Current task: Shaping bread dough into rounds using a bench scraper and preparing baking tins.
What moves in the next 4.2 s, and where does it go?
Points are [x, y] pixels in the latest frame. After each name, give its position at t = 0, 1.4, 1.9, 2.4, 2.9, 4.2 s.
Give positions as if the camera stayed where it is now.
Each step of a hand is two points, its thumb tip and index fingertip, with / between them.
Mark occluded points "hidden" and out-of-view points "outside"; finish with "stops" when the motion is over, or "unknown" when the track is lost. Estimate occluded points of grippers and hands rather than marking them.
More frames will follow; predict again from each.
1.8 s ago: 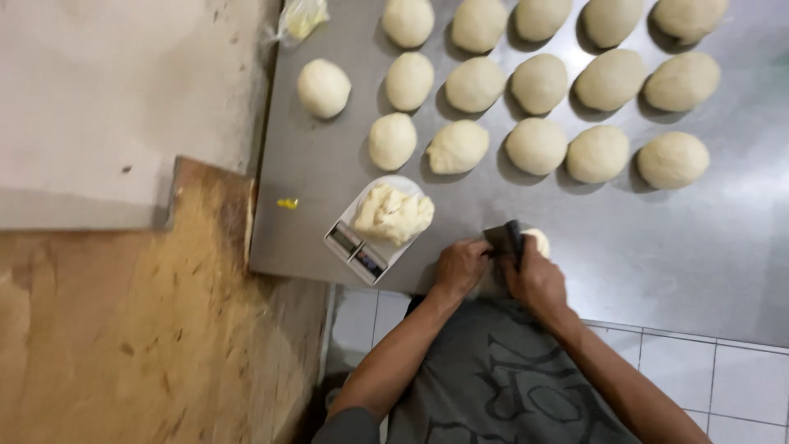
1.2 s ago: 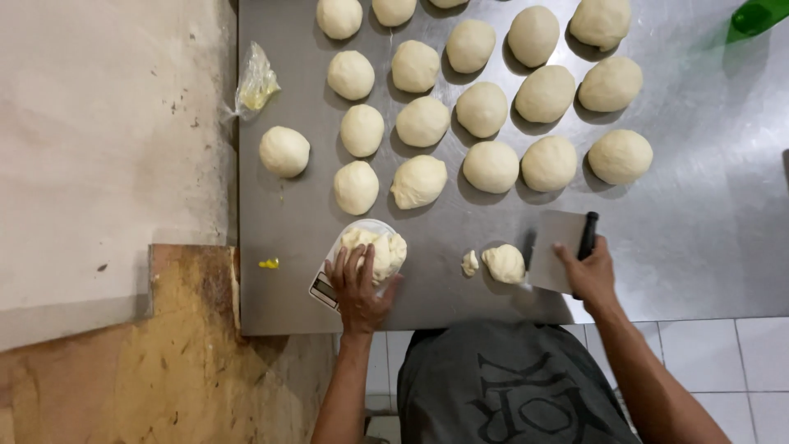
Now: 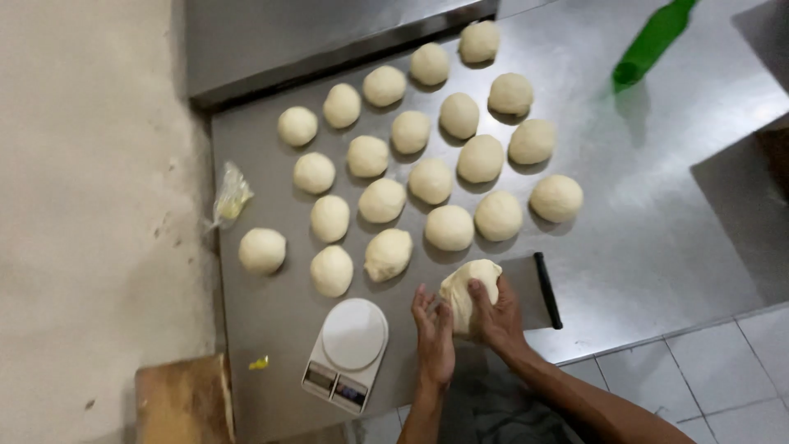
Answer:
large dough portion: [470, 292] [450, 309] [514, 299] [489, 302] [490, 318] [478, 328]
left hand: [441, 306]/[426, 290] [440, 285]/[443, 285] [485, 314]/[471, 277] [484, 346]/[436, 271] [511, 345]/[491, 304] [493, 319]/[462, 275]
right hand: [473, 281]/[472, 274] [484, 303]/[503, 254] [517, 287]/[521, 282] [549, 316]/[523, 245] [497, 297]/[493, 288] [522, 351]/[469, 258]

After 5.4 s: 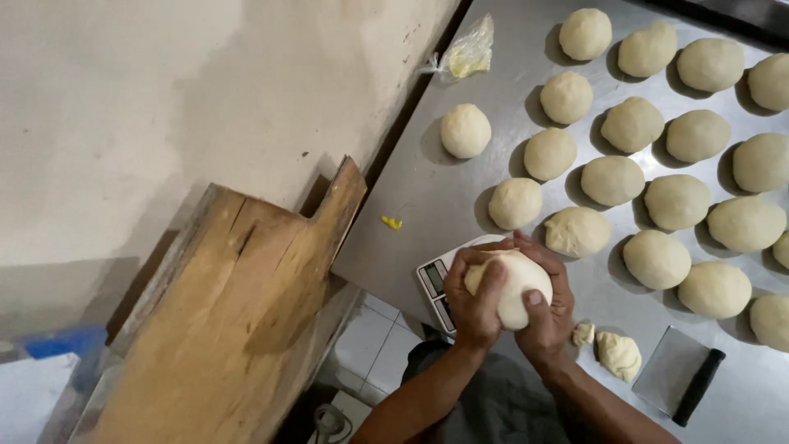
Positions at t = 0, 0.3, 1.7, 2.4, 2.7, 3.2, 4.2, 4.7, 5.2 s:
large dough portion: [512, 287] [492, 269] [527, 191] stops
small dough scrap: [618, 354] [618, 354] [619, 371] [637, 355] [620, 341] [619, 350] [615, 373] [599, 327] [588, 294]
white kitchen scale: [444, 281] [444, 281] [521, 295] [538, 318] [579, 340] stops
left hand: [498, 268]/[491, 247] [473, 256]/[479, 231] [496, 340]/[507, 261] [509, 334]/[511, 269] [535, 352]/[550, 311] [530, 344]/[535, 317] [493, 243]/[486, 256] unknown
right hand: [529, 291]/[526, 249] [517, 268]/[508, 233] [572, 370]/[610, 346] [592, 343]/[602, 327] [569, 337]/[585, 310] [559, 304]/[567, 296] [555, 374]/[561, 327] outside outside

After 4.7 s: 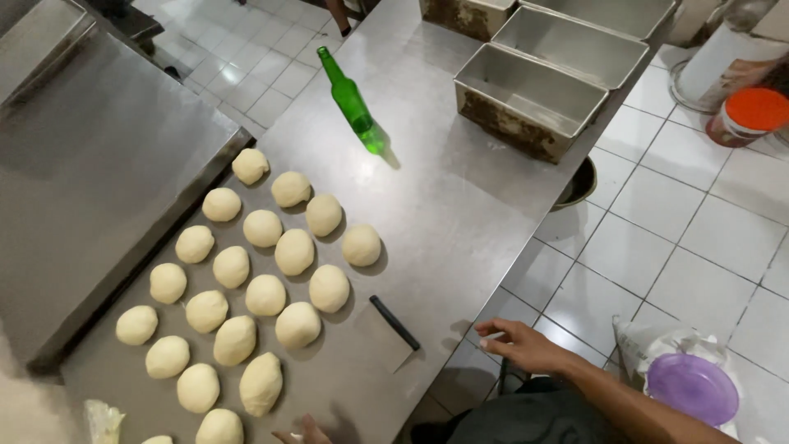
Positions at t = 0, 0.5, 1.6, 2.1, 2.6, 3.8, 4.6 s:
bench scraper with black handle: [386, 331] [386, 331] [387, 340] [359, 383] stops
small dough scrap: outside [289, 420] outside stops
metal loaf tin: [528, 101] [528, 101] [528, 101] [528, 101] [512, 176] [409, 115] [404, 91]
metal loaf tin: [573, 47] [573, 47] [573, 47] [573, 47] [573, 47] [573, 47] [557, 86]
metal loaf tin: [610, 15] [610, 15] [610, 15] [610, 15] [610, 15] [610, 15] [589, 47]
right hand: [480, 343]/[474, 331] [506, 299]/[500, 294] [417, 301]/[409, 296] [517, 161]/[509, 153] [619, 143]/[641, 140] unknown

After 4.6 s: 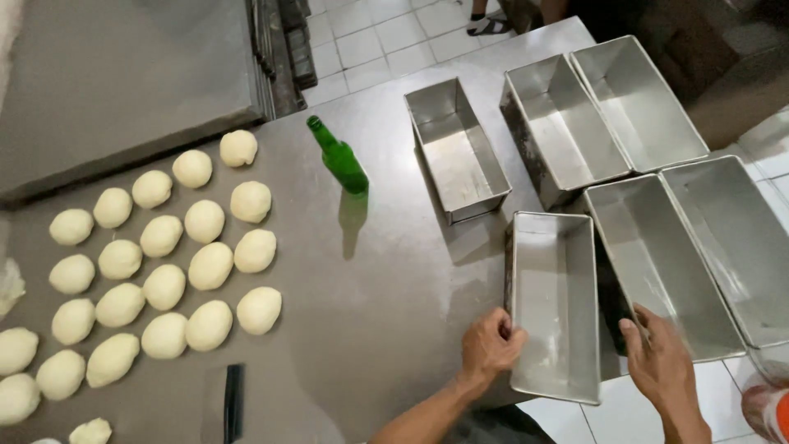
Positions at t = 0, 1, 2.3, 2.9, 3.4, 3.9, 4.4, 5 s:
green glass bottle: [340, 159] [340, 159] [260, 227] [287, 275] [373, 299] [380, 284] [385, 270] [409, 275]
metal loaf tin: [552, 305] [401, 207] [386, 163] stops
metal loaf tin: [662, 265] [608, 314] [354, 259] [321, 191] [318, 176] stops
metal loaf tin: [734, 247] [734, 247] [734, 247] [734, 247] [675, 213] [692, 231] [754, 397] [651, 346]
left hand: [519, 332]/[506, 334] [385, 234]/[378, 240] [287, 228]/[253, 218] [314, 281]/[281, 263] [397, 311]/[369, 279] [401, 299]/[372, 270] [408, 275]/[375, 251] [407, 282]/[384, 278]
right hand: [624, 323]/[639, 308] [653, 380]/[652, 375] [363, 289]/[377, 304] [347, 239]/[352, 221] [606, 239]/[641, 220] [649, 264]/[661, 267] [773, 431]/[772, 437] [649, 335]/[649, 336]

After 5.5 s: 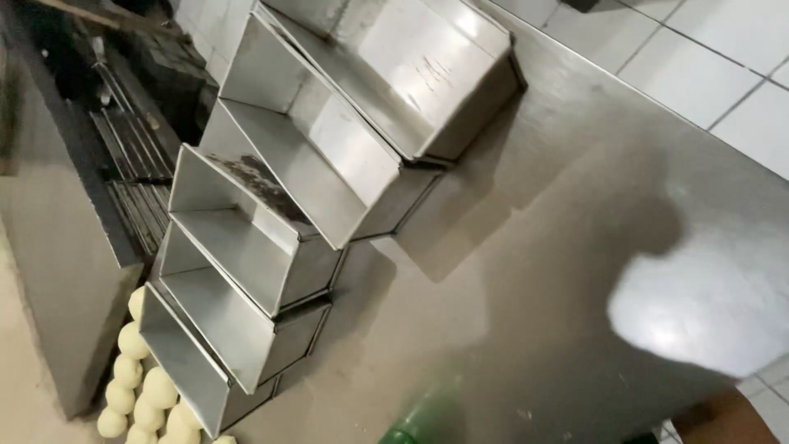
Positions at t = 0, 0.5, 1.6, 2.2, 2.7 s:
metal loaf tin: [240, 308] [240, 308] [254, 343] [221, 337] [203, 358]
metal loaf tin: [201, 366] [201, 366] [202, 407] [180, 380] [184, 390]
metal loaf tin: [323, 142] [323, 142] [334, 183] [252, 262] [252, 262]
metal loaf tin: [401, 68] [401, 68] [287, 202] [253, 212] hidden
right hand: [607, 246]/[609, 236] [686, 272]/[686, 259] [327, 226]/[346, 223] [304, 276]/[307, 248] outside/[406, 439]

